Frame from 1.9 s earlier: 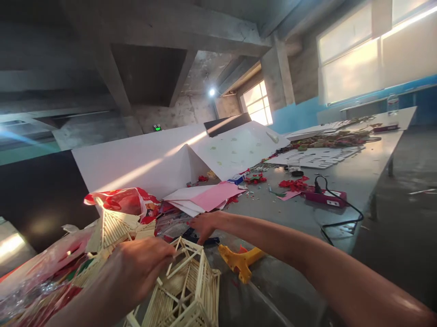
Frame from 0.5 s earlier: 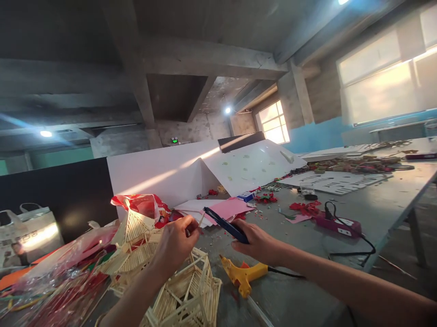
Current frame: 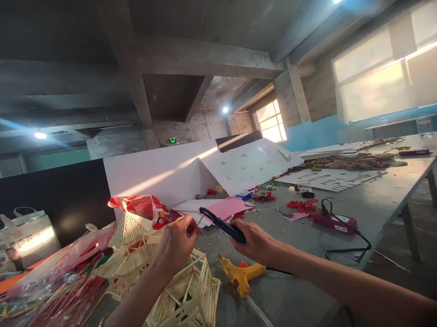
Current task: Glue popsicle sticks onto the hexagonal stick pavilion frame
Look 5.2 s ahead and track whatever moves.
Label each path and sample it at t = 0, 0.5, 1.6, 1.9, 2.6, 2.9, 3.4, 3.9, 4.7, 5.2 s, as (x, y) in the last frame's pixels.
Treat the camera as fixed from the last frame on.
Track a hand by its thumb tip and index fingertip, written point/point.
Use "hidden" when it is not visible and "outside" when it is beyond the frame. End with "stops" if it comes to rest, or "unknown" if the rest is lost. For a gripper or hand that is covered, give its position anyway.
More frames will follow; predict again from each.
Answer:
dark blue cutting pliers: (222, 224) (220, 224) (218, 219) (218, 219) (217, 219) (217, 220) (225, 218) (222, 233) (218, 235) (226, 240)
short wooden stick: (199, 223) (198, 222) (196, 218) (195, 217) (195, 217) (195, 218) hidden hidden (184, 240) (201, 231)
left hand: (196, 228)/(195, 234) (194, 226)/(194, 232) (191, 220)/(192, 225) (191, 219)/(192, 225) (191, 219)/(192, 223) (189, 220)/(189, 225) (141, 293)/(152, 290) (156, 297)/(168, 292) (178, 246)/(182, 243) (200, 232)/(202, 235)
right hand: (232, 239)/(230, 235) (234, 239)/(231, 235) (228, 235)/(227, 233) (228, 234)/(228, 232) (228, 234)/(229, 232) (227, 234)/(228, 233) (232, 232)/(234, 228) (232, 247)/(230, 235) (225, 254)/(225, 242) (232, 260)/(231, 253)

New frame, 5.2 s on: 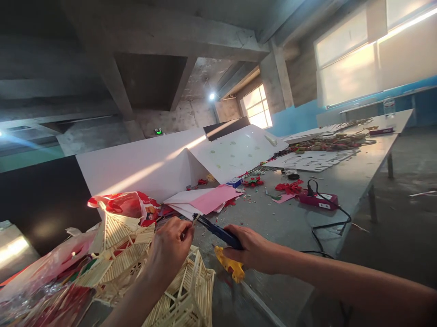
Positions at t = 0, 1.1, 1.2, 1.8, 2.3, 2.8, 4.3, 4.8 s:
dark blue cutting pliers: (218, 233) (221, 219) (221, 218) (216, 205) (217, 204) (214, 204) (188, 210) (181, 214)
short wooden stick: (191, 225) (196, 217) (195, 216) (190, 205) (191, 203) (189, 204) hidden hidden
left hand: (190, 227)/(193, 230) (193, 219)/(192, 226) (193, 217)/(192, 224) (187, 207)/(186, 213) (187, 205)/(187, 214) (185, 207)/(185, 215) (175, 208)/(177, 211) (183, 215)/(180, 208)
right hand: (226, 252)/(225, 243) (228, 236)/(231, 239) (225, 233)/(230, 236) (214, 222)/(223, 220) (216, 219)/(224, 219) (216, 219)/(223, 219) (192, 217)/(208, 222) (189, 220)/(204, 222)

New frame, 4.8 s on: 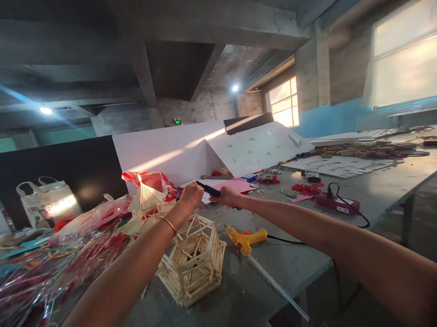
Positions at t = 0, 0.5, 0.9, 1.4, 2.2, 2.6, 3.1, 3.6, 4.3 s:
dark blue cutting pliers: (209, 190) (221, 204) (223, 211) stops
short wooden stick: hidden (189, 196) (173, 216) (148, 245) (147, 289) (163, 258) (180, 226) (211, 226) hidden
hexagonal stick pavilion frame: (192, 260) (192, 260) (192, 260) (192, 260) (190, 267) (190, 271) stops
left hand: (203, 196)/(200, 190) (187, 202)/(186, 205) (190, 225)/(192, 232) (156, 237)/(155, 248) (158, 267)/(155, 284) unknown
right hand: (208, 201)/(221, 204) (219, 213)/(226, 209) (222, 214)/(225, 207) (231, 274)/(225, 269) (224, 264)/(213, 265) (221, 223)/(219, 225) (209, 222)/(204, 225) (231, 217)/(232, 220) (243, 222)/(245, 228)

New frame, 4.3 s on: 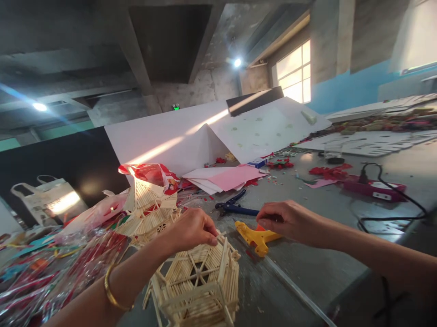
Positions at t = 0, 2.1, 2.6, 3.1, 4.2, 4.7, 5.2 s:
yellow hot glue gun: (256, 238) hidden hidden (253, 238) (273, 245) (277, 261) (273, 257)
left hand: (217, 244)/(218, 240) (217, 247)/(219, 243) (217, 247)/(221, 244) (217, 246)/(220, 246) (215, 245)/(217, 248) (227, 234)/(223, 237) (231, 231)/(226, 234)

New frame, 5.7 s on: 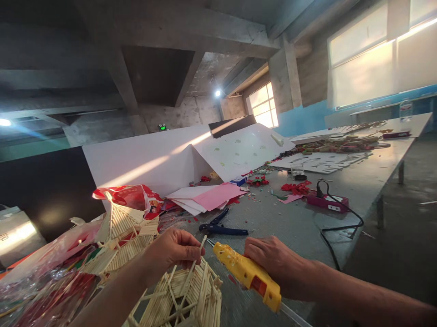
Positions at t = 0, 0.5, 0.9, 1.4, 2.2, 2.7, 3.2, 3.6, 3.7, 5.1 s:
short wooden stick: (200, 249) (200, 250) (194, 247) (180, 251) hidden hidden hidden hidden hidden hidden
yellow hot glue gun: (247, 272) (247, 273) (245, 276) (228, 256) (224, 254) (223, 255) (222, 259) stops
left hand: (208, 252)/(204, 254) (208, 252)/(204, 255) (200, 247)/(199, 251) (186, 273)/(184, 276) (192, 272)/(194, 279) (190, 270)/(194, 279) (194, 270)/(196, 273) (195, 269)/(199, 272) (196, 269)/(200, 270) (194, 271)/(198, 275)
right hand: (245, 275)/(249, 268) (245, 275)/(249, 268) (246, 265)/(246, 264) (246, 266)/(242, 255) (243, 261)/(235, 254) (233, 250)/(230, 243) (228, 241)/(229, 242) (231, 240)/(231, 243) stops

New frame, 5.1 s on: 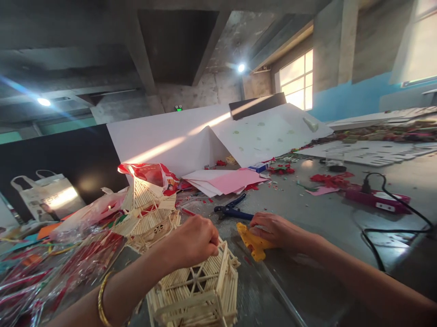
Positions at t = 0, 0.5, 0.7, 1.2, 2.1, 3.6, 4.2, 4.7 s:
left hand: (214, 250)/(217, 255) (213, 249)/(216, 256) (213, 250)/(217, 256) (213, 250)/(218, 252) (212, 248)/(218, 253) (212, 248)/(219, 257) (214, 251)/(217, 256) (190, 230)/(194, 234)
right hand: (252, 230)/(251, 232) (243, 244)/(236, 239) (237, 254)/(228, 244) (236, 256)/(226, 245) (234, 260)/(223, 247) (234, 262)/(223, 246) stops

